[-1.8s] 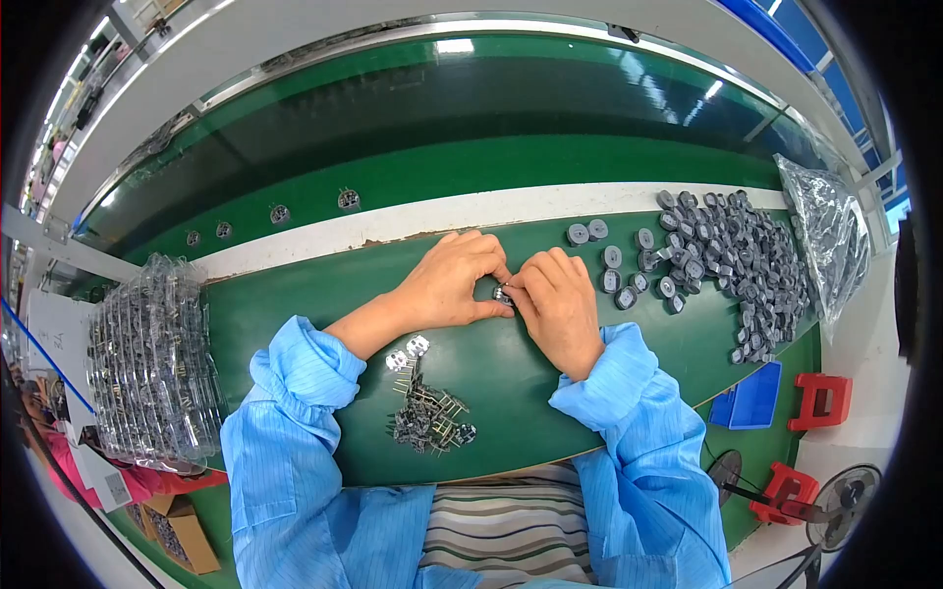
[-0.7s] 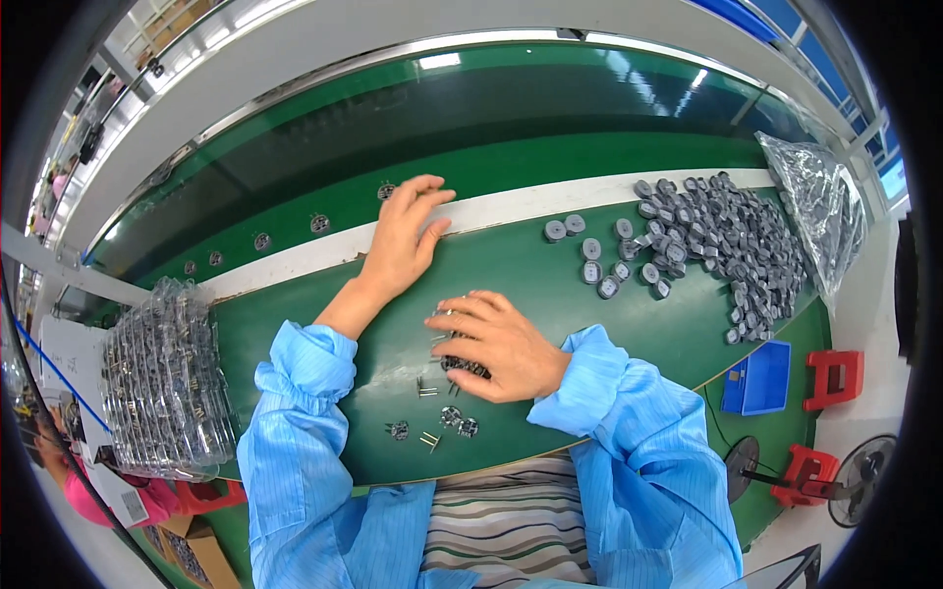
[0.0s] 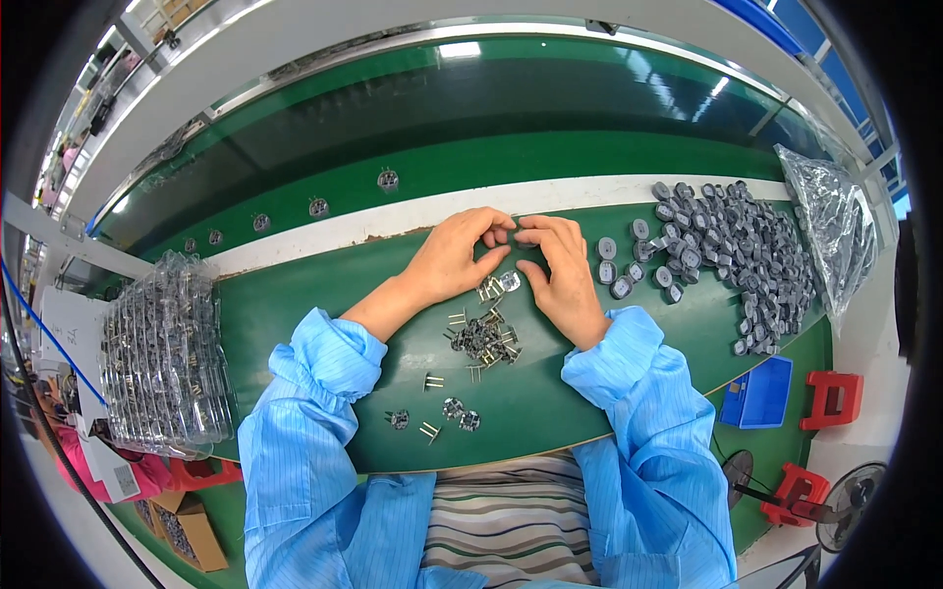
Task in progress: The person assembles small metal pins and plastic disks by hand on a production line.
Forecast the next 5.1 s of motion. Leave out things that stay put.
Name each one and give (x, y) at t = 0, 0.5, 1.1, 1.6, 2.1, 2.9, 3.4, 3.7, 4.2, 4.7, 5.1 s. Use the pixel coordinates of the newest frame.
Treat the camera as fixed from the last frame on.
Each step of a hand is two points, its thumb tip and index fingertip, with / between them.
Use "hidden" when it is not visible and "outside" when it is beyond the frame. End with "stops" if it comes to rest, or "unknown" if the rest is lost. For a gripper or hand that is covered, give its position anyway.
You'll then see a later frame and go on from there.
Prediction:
gray plastic disk: (557, 233) (531, 244) (513, 240) (511, 249) (517, 263) (516, 267) (407, 176) (401, 176) (384, 178) stops
gray plastic disk: (532, 233) (505, 239) (490, 242) (487, 248) (492, 262) (485, 269) (480, 273) (480, 273) (487, 264) (486, 255) (482, 253)
two-pin metal insert: (508, 281) (508, 281) (508, 281) (508, 281) (527, 266) (515, 266) hidden hidden hidden hidden hidden
two-pin metal insert: hidden hidden hidden hidden hidden hidden hidden hidden (497, 294) (516, 238) (516, 238)
left hand: (505, 268)/(507, 229) (504, 254)/(510, 232) (504, 250)/(511, 227) (503, 266)/(507, 237) (511, 281)/(511, 255) (517, 289)/(517, 260) (409, 189)/(400, 172) (443, 221)/(468, 189) (490, 284)/(500, 260) (494, 277)/(499, 253) (487, 273)/(498, 252)
right hand: (527, 262)/(522, 232) (529, 260)/(526, 235) (515, 295)/(509, 283) (540, 262)/(534, 257) (532, 258)/(534, 255) (526, 269)/(532, 261) (506, 303)/(501, 295) (505, 312)/(500, 300) (510, 302)/(514, 293) (569, 253)/(570, 241) (515, 298)/(521, 290)

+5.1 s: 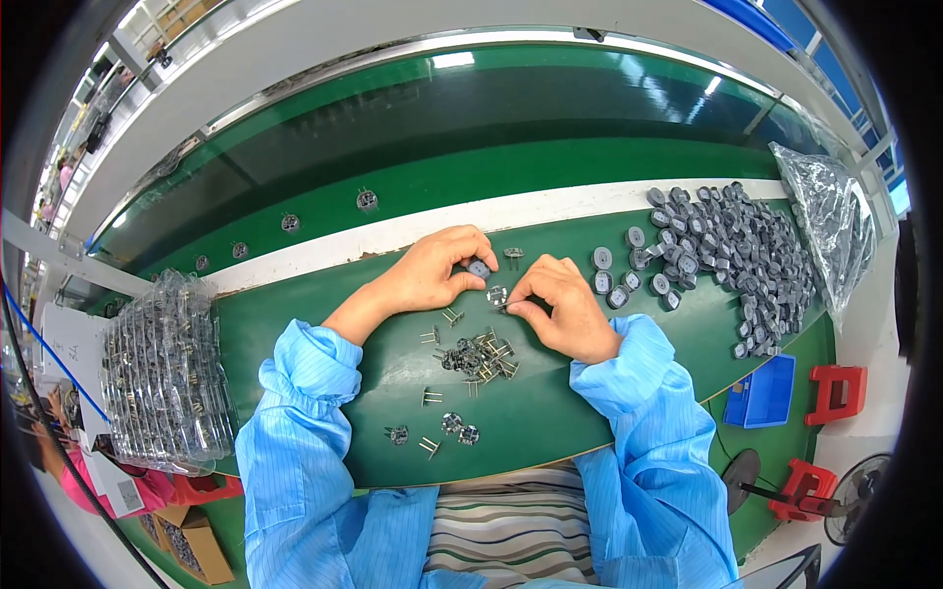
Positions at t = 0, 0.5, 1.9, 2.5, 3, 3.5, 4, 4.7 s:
gray plastic disk: (477, 268) (476, 266) (500, 310) (479, 306) (403, 209) (358, 200) stops
two-pin metal insert: (497, 294) (510, 279) (510, 279) (510, 279) (510, 279) (510, 279) (510, 279) hidden
two-pin metal insert: hidden hidden hidden hidden hidden (523, 329) (516, 308) (512, 299)
left hand: (483, 287)/(494, 266) (483, 293)/(490, 262) (500, 326)/(495, 299) (506, 324)/(501, 296) (441, 208)/(428, 194) (475, 222)/(482, 181) (490, 274)/(501, 264) (508, 307)/(488, 285)
right hand: (512, 312)/(517, 304) (524, 323)/(532, 315) (513, 308)/(524, 303) (515, 305)/(524, 299) (530, 341)/(521, 321) (532, 321)/(532, 317) (537, 300)/(529, 288) (524, 301)/(514, 289)

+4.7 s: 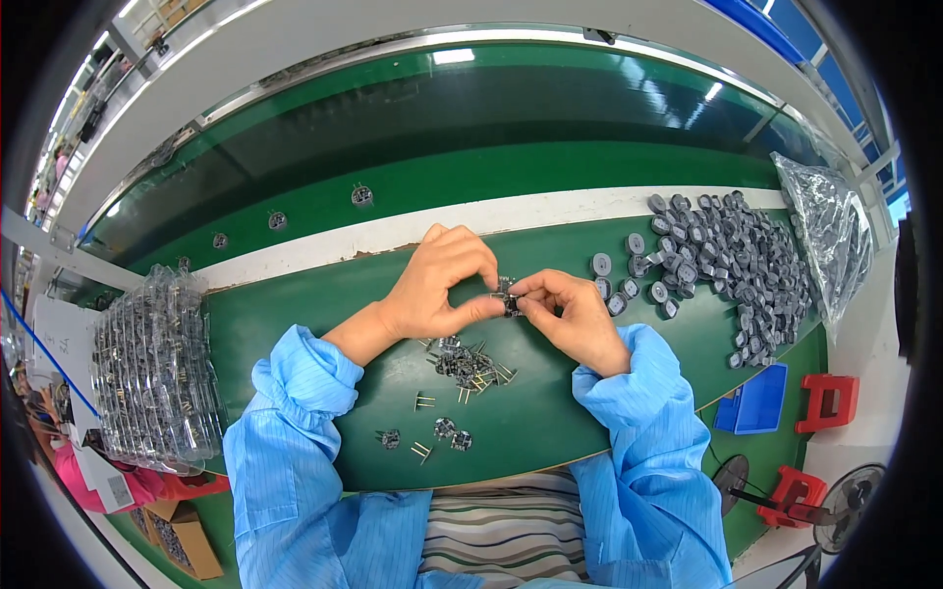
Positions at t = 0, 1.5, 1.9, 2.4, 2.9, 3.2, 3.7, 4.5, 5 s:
gray plastic disk: hidden hidden hidden (499, 274) (510, 268) (494, 269) (508, 298) (512, 304) (405, 183)
gray plastic disk: hidden hidden (455, 273) (474, 276) (480, 270) (468, 271) (485, 294) (487, 304) (469, 300)
left hand: (505, 311)/(485, 289) (494, 287)/(509, 267) (470, 271)/(484, 244) (494, 291)/(496, 263) (503, 286)/(503, 259) (491, 288)/(486, 261) (505, 317)/(503, 290) (511, 323)/(513, 294) (410, 196)/(398, 182)
right hand: (520, 305)/(511, 292) (517, 328)/(514, 310) (513, 339)/(495, 320) (497, 360)/(505, 351) (500, 354)/(499, 352) (526, 308)/(542, 315) (520, 299)/(524, 294) (522, 302)/(531, 298) (506, 377)/(507, 363)

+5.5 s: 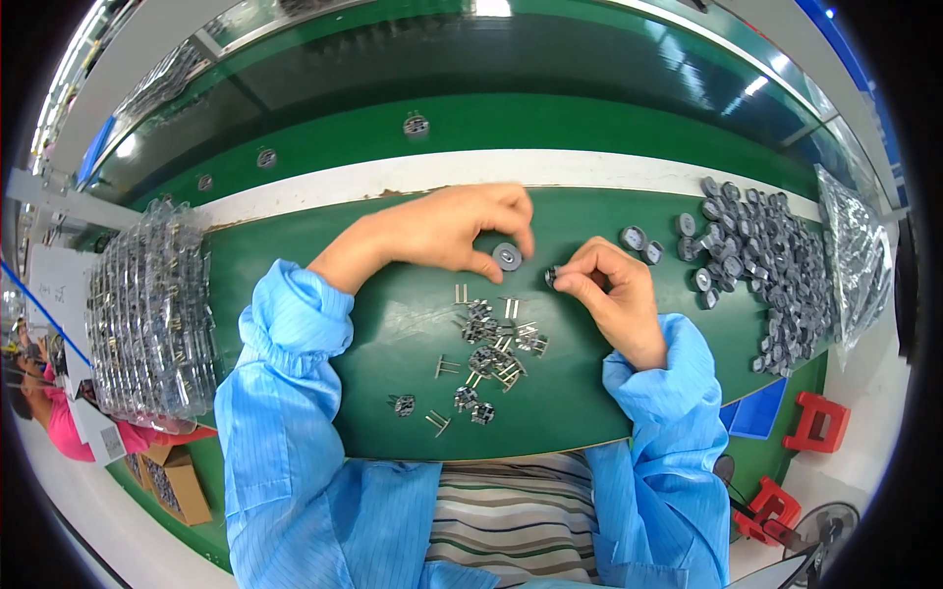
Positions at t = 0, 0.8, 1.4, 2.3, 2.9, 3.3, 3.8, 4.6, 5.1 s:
gray plastic disk: (507, 256) (531, 253) (540, 266) (544, 266) (537, 261) (437, 132) (393, 131) stops
gray plastic disk: (651, 252) (651, 252) (651, 252) (651, 252) (651, 252) (651, 252) (651, 252) (651, 252) (607, 255)
gray plastic disk: (632, 239) (632, 239) (632, 239) (632, 239) (632, 239) (632, 239) (632, 239) (632, 239) (582, 242)
two-pin metal insert: (553, 275) (563, 255) (571, 259) (549, 265) hidden hidden hidden hidden hidden
left hand: (494, 285)/(524, 256) (538, 259)/(542, 242) (536, 284)/(544, 244) (542, 287)/(541, 253) (552, 273)/(552, 246) (459, 144)/(450, 127) (544, 237)/(556, 214) (543, 285)/(553, 257) (546, 306)/(550, 289)
right hand: (555, 280)/(560, 279) (581, 261)/(583, 256) (582, 258)/(585, 252) (557, 261)/(566, 257) (567, 256)/(577, 255) (518, 322)/(520, 308) (570, 263)/(584, 270) (564, 275)/(566, 250) (636, 236)/(649, 240)

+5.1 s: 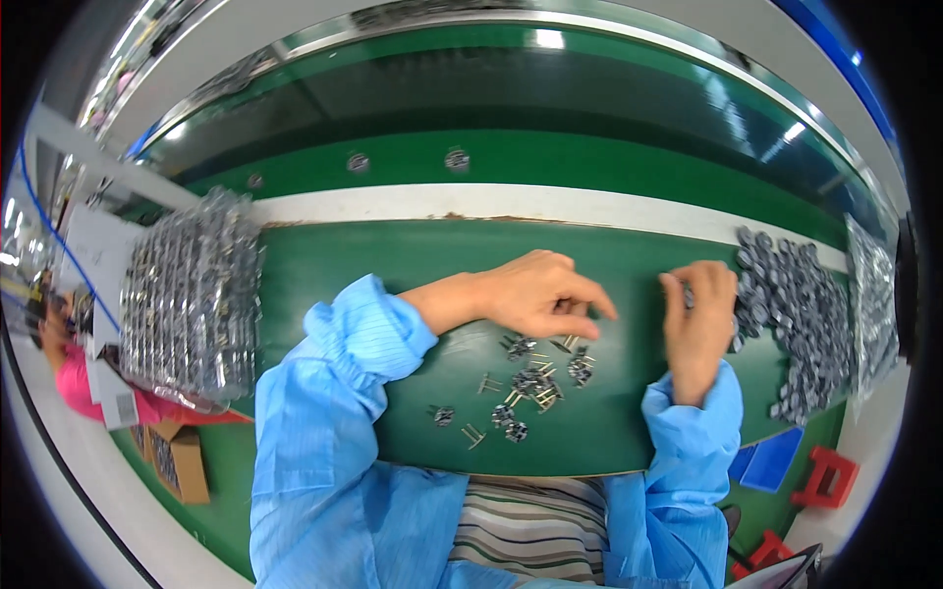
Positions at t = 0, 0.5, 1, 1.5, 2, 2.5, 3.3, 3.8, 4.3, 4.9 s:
gray plastic disk: (649, 294) (604, 292) (601, 292) (602, 294) (578, 207) (419, 160) stops
gray plastic disk: (629, 278) (587, 278) (575, 285) (569, 291) (535, 286) (535, 286) (583, 298) (590, 301) (511, 165) (482, 160)
two-pin metal insert: (605, 295) (627, 288) (601, 297) (593, 296) hidden hidden hidden hidden hidden hidden
two-pin metal insert: hidden hidden hidden hidden (569, 349) (598, 292) (588, 300) (579, 299) hidden hidden
left hand: (583, 336)/(588, 321) (583, 308)/(606, 268) (585, 310)/(595, 283) (586, 316)/(597, 288) (559, 222)/(563, 197) (546, 240)/(528, 202) (576, 321)/(576, 289) (579, 318)/(578, 290) (508, 176)/(499, 156) (580, 315)/(606, 273)
right hand: (671, 276)/(682, 281) (627, 288)/(629, 284) (609, 291)/(616, 287) (603, 296)/(611, 291) (560, 358)/(576, 341) (605, 305)/(615, 301) (597, 295)/(606, 289) (583, 303)/(596, 294) (693, 294)/(693, 253) (656, 272)/(655, 264)

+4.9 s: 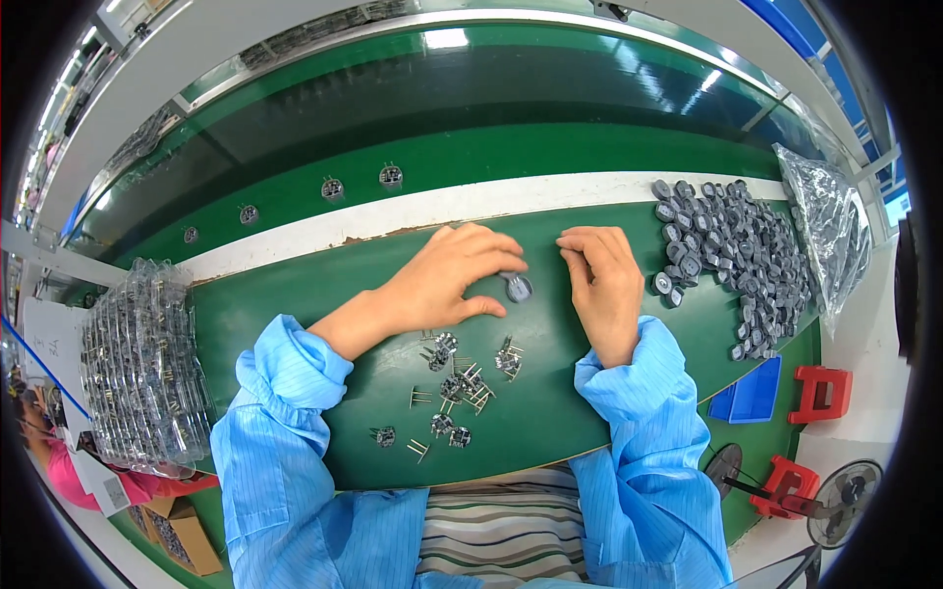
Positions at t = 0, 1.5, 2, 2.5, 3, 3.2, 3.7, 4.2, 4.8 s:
gray plastic disk: (519, 289) (499, 276) (511, 301) (509, 302) (503, 293) (455, 209) (372, 174) stops
gray plastic disk: (508, 272) (475, 272) (486, 298) (486, 296) (475, 297) (470, 299) (470, 299) (475, 285) (481, 268)
two-pin metal insert: hidden (544, 283) (518, 296) (510, 299) (503, 292) hidden hidden hidden hidden
two-pin metal insert: hidden (495, 331) (495, 331) (495, 331) (495, 331) (498, 334) (524, 289) stops
left hand: (503, 309)/(519, 262) (499, 300)/(501, 266) (513, 323)/(507, 293) (512, 324)/(509, 291) (511, 314)/(511, 285) (464, 225)/(458, 199) (459, 282)/(472, 226) (498, 296)/(494, 282) (494, 293)/(484, 254)
right hand: (573, 249)/(569, 242) (555, 282)/(550, 271) (524, 288)/(533, 284) (519, 298)/(528, 291) (516, 297)/(531, 287) (500, 331)/(514, 321) (533, 285)/(535, 280) stops

